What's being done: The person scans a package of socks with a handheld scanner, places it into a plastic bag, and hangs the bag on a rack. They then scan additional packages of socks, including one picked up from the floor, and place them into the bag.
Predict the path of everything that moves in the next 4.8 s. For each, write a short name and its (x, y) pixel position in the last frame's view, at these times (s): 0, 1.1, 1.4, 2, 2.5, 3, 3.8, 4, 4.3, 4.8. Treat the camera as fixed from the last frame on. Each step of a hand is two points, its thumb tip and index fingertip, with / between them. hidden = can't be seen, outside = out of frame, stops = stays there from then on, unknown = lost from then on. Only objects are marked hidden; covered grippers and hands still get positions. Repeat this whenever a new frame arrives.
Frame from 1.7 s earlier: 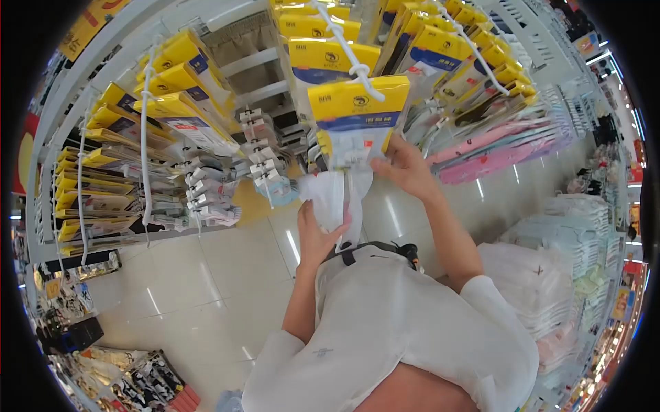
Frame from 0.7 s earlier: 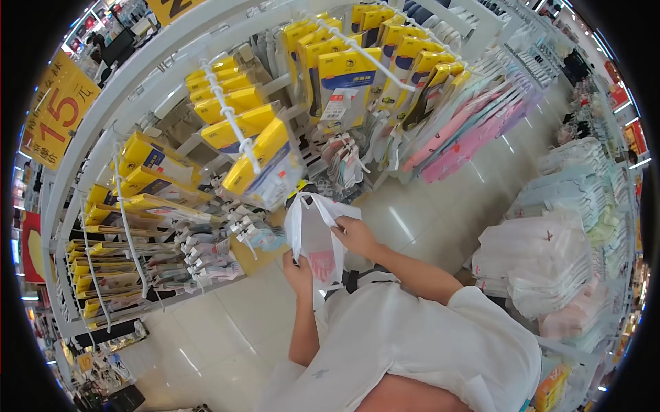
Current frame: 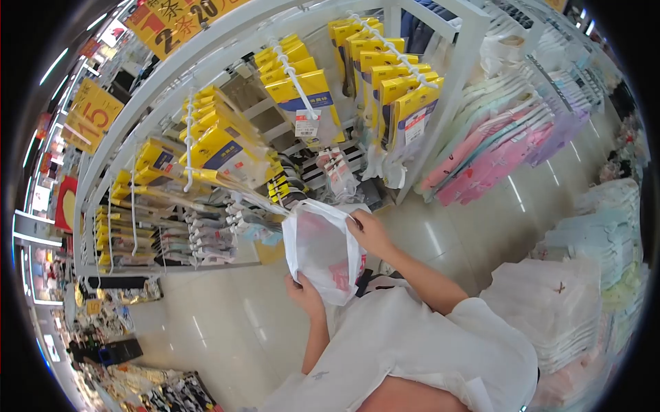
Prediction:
white plastic bag: (324, 250) (350, 217) (358, 218) (342, 218) (349, 213) stops
yellow pack of lavender socks: (415, 118) (415, 118) (415, 118) (420, 170) (437, 234) stops
left hand: (299, 273)/(297, 270) (320, 230)/(315, 231) (335, 231)/(326, 229) (325, 238)/(323, 238) (322, 305)/(319, 303) (370, 282)/(361, 287) (399, 247)/(381, 237) (400, 241)/(383, 231) (400, 232)/(385, 223) (402, 228)/(387, 219)
right hand: (349, 221)/(353, 221) (376, 181)/(382, 184) (375, 188)/(381, 175) (331, 174)/(337, 159) (451, 289)/(450, 292) (450, 296)/(451, 298) (441, 250)/(443, 254) (436, 243)/(438, 247) (427, 236)/(434, 245) (429, 235)/(438, 243)

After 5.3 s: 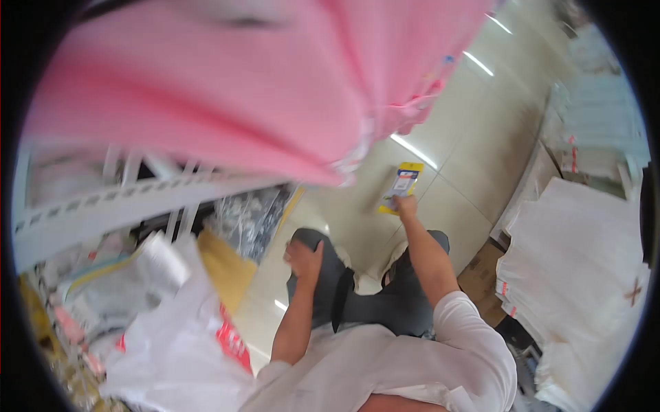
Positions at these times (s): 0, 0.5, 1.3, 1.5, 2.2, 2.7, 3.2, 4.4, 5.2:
yellow pack of lavender socks: (401, 187) (419, 266) hidden hidden hidden hidden hidden hidden hidden
left hand: (322, 241)/(296, 238) (369, 322)/(355, 310) unknown
right hand: (393, 198)/(403, 198) (414, 296)/(425, 288) unknown

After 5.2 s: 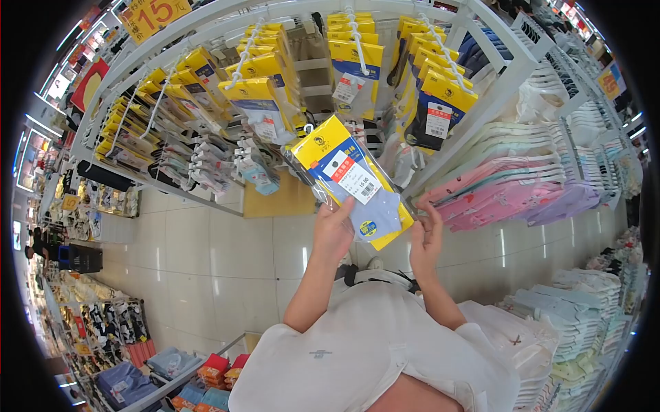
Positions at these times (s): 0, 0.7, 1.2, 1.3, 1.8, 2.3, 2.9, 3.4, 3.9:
yellow pack of lavender socks: (353, 182) (352, 182) (356, 184) (361, 190) (371, 199) (356, 204) (329, 220) (326, 218) (367, 208)
black handheld barcode scanner: hidden (415, 271) (419, 230) (409, 235) (402, 236) (421, 231) (405, 270) (407, 273) (416, 273)
left hand: (350, 200)/(349, 182) (352, 201)/(353, 182) (359, 200)/(358, 186) (363, 203)/(363, 194) (370, 214)/(369, 208) (350, 211)/(350, 196) (326, 204)/(352, 209) (326, 199)/(355, 209) (349, 192)/(358, 197)
right hand: (413, 222)/(421, 207) (413, 273)/(413, 278) (417, 244)/(419, 242) (403, 251)/(407, 246) (395, 251)/(398, 246) (417, 244)/(425, 243) (402, 275)/(408, 278) (406, 271)/(414, 271) (394, 213)/(387, 207)

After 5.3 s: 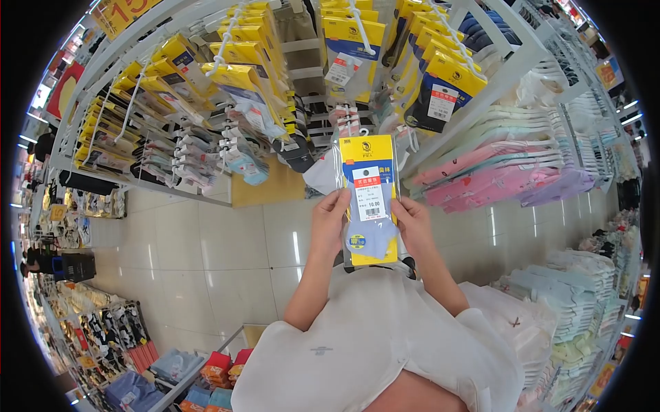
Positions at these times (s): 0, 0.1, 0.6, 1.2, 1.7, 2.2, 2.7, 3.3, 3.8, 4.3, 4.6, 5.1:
yellow pack of lavender socks: (368, 200) (369, 201) (355, 193) (350, 188) (349, 189) (347, 187) (347, 179) (349, 176) (345, 176) (341, 174) (338, 178) (335, 179)
left hand: (346, 192)/(354, 190) (346, 192)/(354, 193) (333, 189)/(341, 188) (328, 188)/(336, 185) (340, 213)/(343, 206) (339, 212)/(342, 205) (339, 204)/(343, 197) (338, 201)/(342, 193) (335, 202)/(338, 195) (330, 197)/(329, 185) (342, 199)/(336, 182) (349, 204)/(337, 179)
right hand: (393, 203)/(385, 202) (392, 203)/(384, 204) (389, 209)/(379, 210) (377, 222)/(372, 217) (373, 220)/(370, 219) (369, 217)/(368, 217) (367, 209)/(368, 210) (366, 209)/(365, 205) (362, 208)/(361, 205) (359, 214)/(360, 209) (351, 223)/(356, 212) (348, 232)/(353, 215)

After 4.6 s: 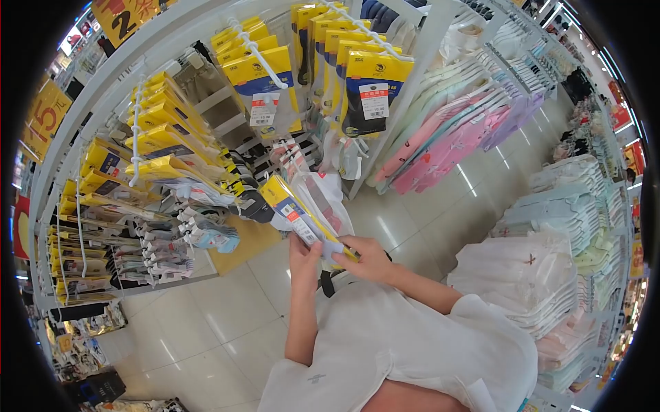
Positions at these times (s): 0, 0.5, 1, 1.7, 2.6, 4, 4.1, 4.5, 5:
yellow pack of lavender socks: (304, 219) (302, 223) (313, 211) (296, 222) (296, 247) (333, 264) (324, 270) (305, 270) (314, 270)
black handheld barcode scanner: hidden hidden hidden hidden (402, 214) (406, 217) (403, 233) (397, 257) hidden
left hand: (317, 239)/(304, 223) (326, 240)/(304, 221) (310, 230)/(299, 222) (296, 229)/(293, 215) (303, 253)/(292, 242) (323, 248)/(342, 246) (314, 255)/(334, 259) (300, 257)/(319, 262) (308, 254)/(327, 258)
right hand: (336, 258)/(336, 244) (338, 267)/(335, 248) (344, 240)/(341, 229) (390, 227)/(398, 225) (418, 232)/(408, 225) (409, 225)/(412, 223) (404, 243)/(407, 244) (392, 254)/(397, 254) (355, 263)/(356, 276)

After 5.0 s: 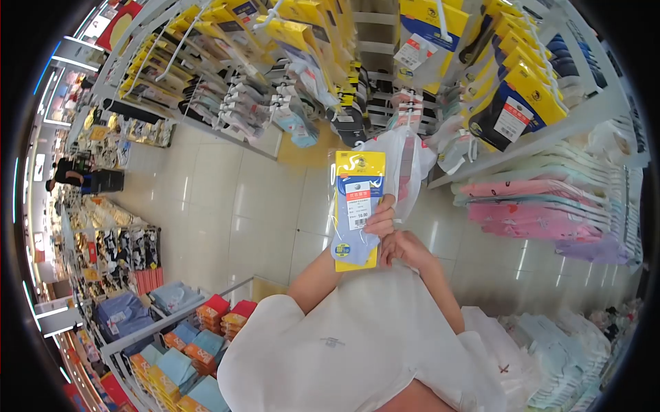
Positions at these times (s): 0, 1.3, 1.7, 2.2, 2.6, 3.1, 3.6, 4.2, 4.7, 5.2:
white plastic bag: (404, 165) (394, 162) (395, 162) (389, 174) (403, 181) (374, 167) (388, 174) (396, 175) stops
yellow pack of lavender socks: (358, 210) (425, 210) (402, 198) (401, 177) (407, 182) (391, 170) hidden hidden hidden hidden
yellow pack of gray socks: (425, 43) (425, 43) (425, 43) (425, 43) (425, 43) (425, 43) (426, 44) (459, 80) (435, 158) (393, 219)
left hand: (364, 193)/(375, 210) (390, 204)/(381, 200) (378, 202)/(374, 199) (357, 201)/(355, 196) (361, 214)/(361, 205) (355, 200)/(351, 194) (369, 213)/(356, 200) (357, 198)/(345, 184) (400, 213)/(405, 208) (410, 234)/(407, 222)
right hand: (392, 235)/(384, 246) (439, 250)/(441, 252) (411, 214)/(412, 220) (398, 184)/(394, 186) (384, 190)/(388, 185) (393, 179)/(401, 177) (421, 82)/(459, 76) (440, 127)/(446, 134) (433, 206)/(431, 199) (442, 251)/(459, 216)

